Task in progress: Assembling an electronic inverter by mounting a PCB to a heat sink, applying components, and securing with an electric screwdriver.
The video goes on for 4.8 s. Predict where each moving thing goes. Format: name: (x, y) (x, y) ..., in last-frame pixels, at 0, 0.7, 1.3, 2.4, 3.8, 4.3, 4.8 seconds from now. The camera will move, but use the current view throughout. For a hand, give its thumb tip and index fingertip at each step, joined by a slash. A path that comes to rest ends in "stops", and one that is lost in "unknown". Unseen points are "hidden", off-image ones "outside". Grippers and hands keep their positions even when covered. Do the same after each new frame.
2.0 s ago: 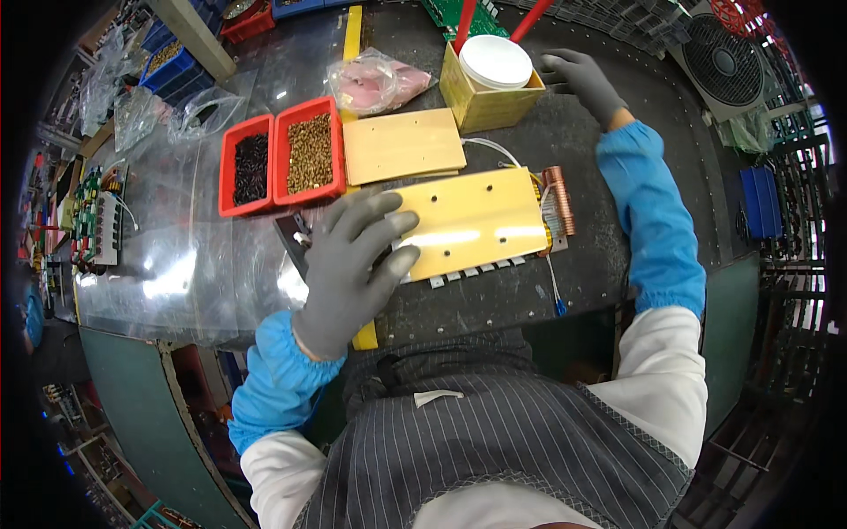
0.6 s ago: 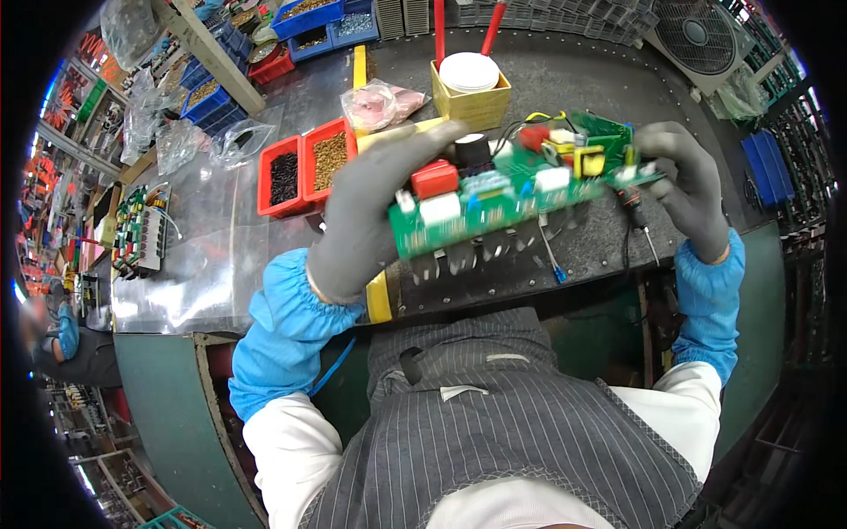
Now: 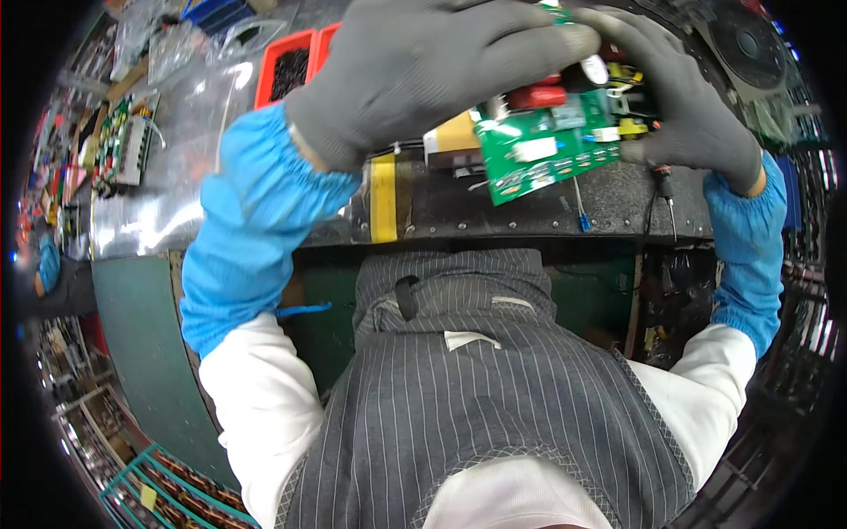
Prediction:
green circuit board: (556, 119) (525, 104) (511, 119) (503, 123) (500, 132) (500, 130) (501, 124)
left hand: (512, 66)/(567, 28) (380, 78)/(367, 27) (461, 158)/(446, 53) (465, 173)/(460, 72) (429, 133)/(416, 75) (430, 115)/(417, 67) (436, 139)/(418, 68)
right hand: (618, 135)/(581, 22) (590, 137)/(536, 48) (575, 141)/(527, 64) (543, 160)/(515, 61) (537, 171)/(490, 82) (527, 159)/(492, 82) (527, 161)/(488, 78)

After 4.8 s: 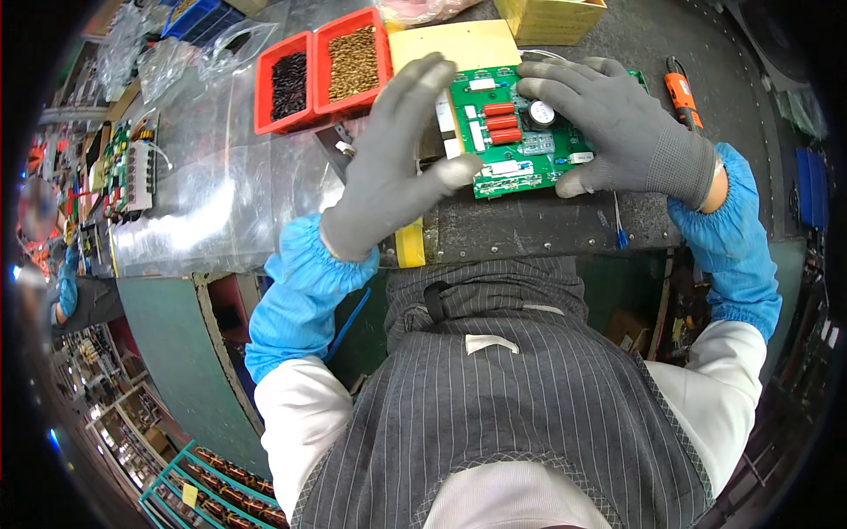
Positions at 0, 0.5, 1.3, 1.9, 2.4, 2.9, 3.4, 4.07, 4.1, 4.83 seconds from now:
green circuit board: (540, 128) (543, 122) (545, 126) (551, 134) (560, 140) (556, 142) (544, 148) (541, 140) (544, 140) (524, 166)
red and black wires with white connector: (345, 145) (386, 158) (441, 85) (452, 67) (457, 127) hidden hidden (469, 130) (469, 130) (445, 126)
left hand: (469, 162)/(443, 73) (389, 167)/(410, 174) (454, 110)/(421, 85) (448, 75)/(429, 66) (451, 115)/(429, 125) (470, 109)/(439, 121) (478, 122)/(452, 119) (473, 101)/(450, 116) (463, 91)/(444, 108) (446, 134)/(431, 111)
right hand: (569, 176)/(527, 81) (557, 185)/(509, 84) (543, 170)/(503, 79) (537, 186)/(501, 90) (536, 188)/(499, 89) (535, 187)/(499, 89) (533, 185)/(503, 92) (538, 176)/(505, 89) (542, 182)/(505, 86) (459, 127)/(434, 118)

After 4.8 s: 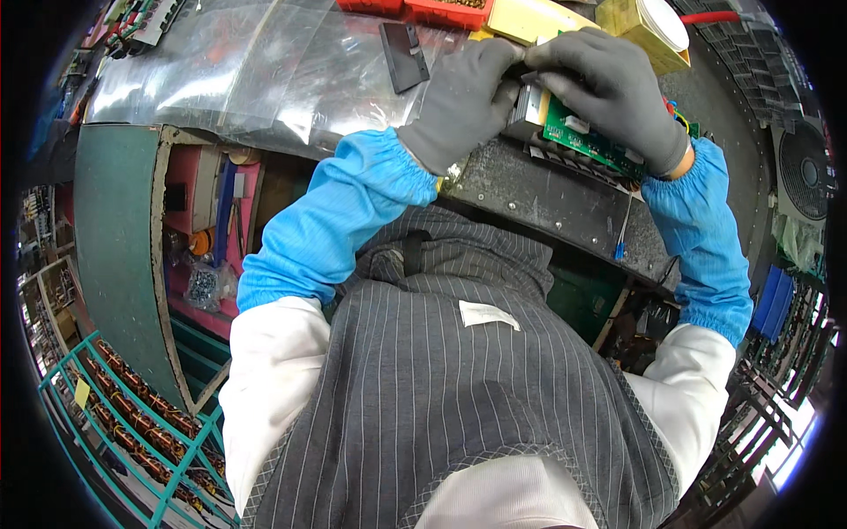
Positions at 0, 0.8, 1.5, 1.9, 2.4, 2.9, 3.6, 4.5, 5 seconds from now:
black plastic bracket: (404, 56) (404, 56) (407, 54) (398, 75) (504, 89) (527, 103) (528, 96) (524, 86) (513, 82)
red and black wires with white connector: (523, 74) (540, 70) (521, 83) (521, 79) (532, 75) (543, 75) (558, 76) stops
left hand: (513, 83)/(516, 56) (523, 74)/(517, 57) (417, 86)/(390, 12) (413, 69)/(402, 28) (519, 27)/(523, 38) (547, 40)/(541, 41) (539, 39)/(536, 53) (533, 39)/(540, 46) (522, 35)/(535, 43)
right hand: (546, 78)/(530, 58) (570, 88)/(566, 71) (563, 82)/(558, 73) (562, 84)/(556, 71) (567, 84)/(562, 72) (567, 78)/(566, 65) (473, 9)/outside (604, 157)/(594, 121) (687, 203)/(713, 192)

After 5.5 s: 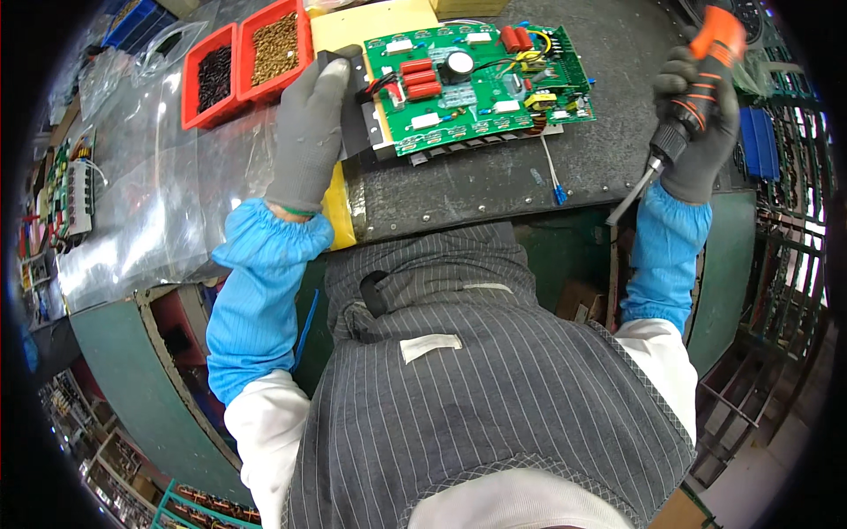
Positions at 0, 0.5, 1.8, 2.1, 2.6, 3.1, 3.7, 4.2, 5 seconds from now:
orange and black electric screwdriver: (695, 93) (679, 116) outside outside outside outside (383, 15) (317, 65) (319, 71)
left hand: (334, 64)/(359, 63) (334, 63)/(352, 74) (359, 66)/(367, 55) (357, 64)/(369, 59) (363, 64)/(374, 59) (352, 58)/(356, 49) (347, 58)/(365, 66) (347, 60)/(357, 75) (341, 66)/(352, 61)
right hand: (725, 80)/(691, 48) (753, 149)/(719, 82) outside outside outside unknown

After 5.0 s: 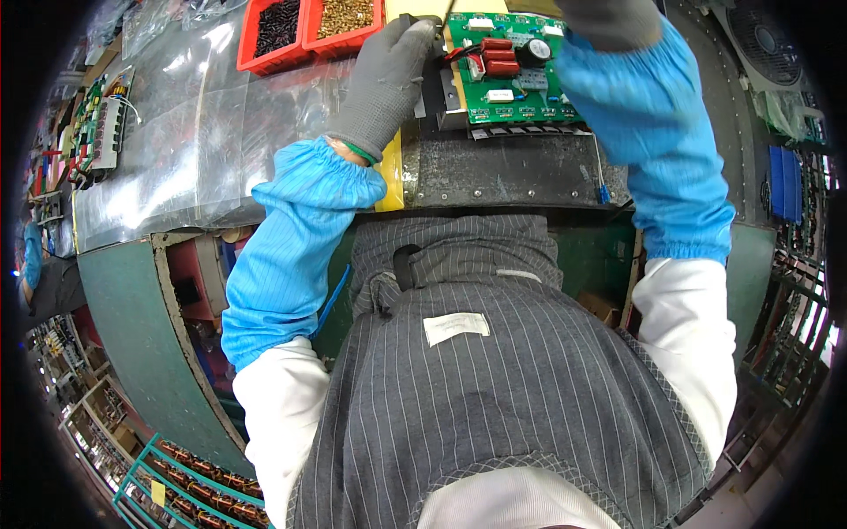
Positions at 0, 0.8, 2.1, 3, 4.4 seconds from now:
green circuit board: (523, 69) (523, 69) (523, 69) (523, 69) (544, 111)
black plastic bracket: (431, 82) (429, 42) (438, 72) (435, 72) (411, 146)
orange and black electric screwdriver: (449, 11) (734, 125) (594, 17) (487, 19) (686, 120)
red and black wires with white connector: (459, 54) (459, 54) (459, 54) (459, 54) (451, 134)
left hand: (428, 28)/(435, 27) (477, 114)/(478, 77) (472, 140)/(467, 23) (465, 131)/(462, 25) (456, 189)/(417, 95)

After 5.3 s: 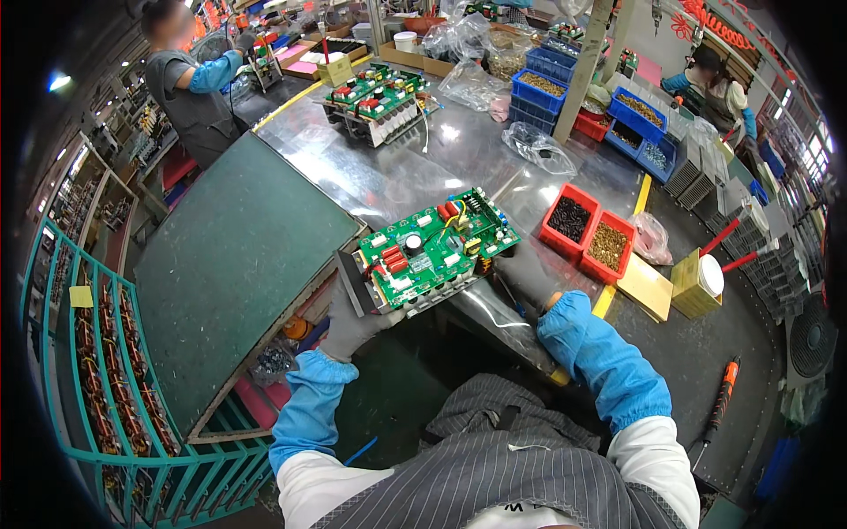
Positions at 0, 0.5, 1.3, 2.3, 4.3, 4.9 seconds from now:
green circuit board: (434, 249) (434, 148) hidden hidden hidden hidden
heat sink assembly with yellow insulating sheet: (437, 288) (442, 177) hidden hidden hidden hidden
black plastic bracket: (355, 282) (381, 178) hidden hidden hidden hidden
blue cable: (360, 452) (360, 452) (359, 471) (385, 435) (361, 483) hidden
small blue and black device: hidden hidden hidden hidden (482, 359) (498, 364)
left hand: (405, 314)/(375, 261) (420, 203)/(394, 176) (379, 448)/(373, 437) (410, 395)/(411, 406) (436, 397)/(434, 388) (465, 434)/(463, 427)
right hand: (490, 258)/(486, 238) (522, 270)/(524, 239) (556, 390)/(545, 379) (496, 400)/(488, 385) (488, 370)/(482, 364) (508, 377)/(498, 365)

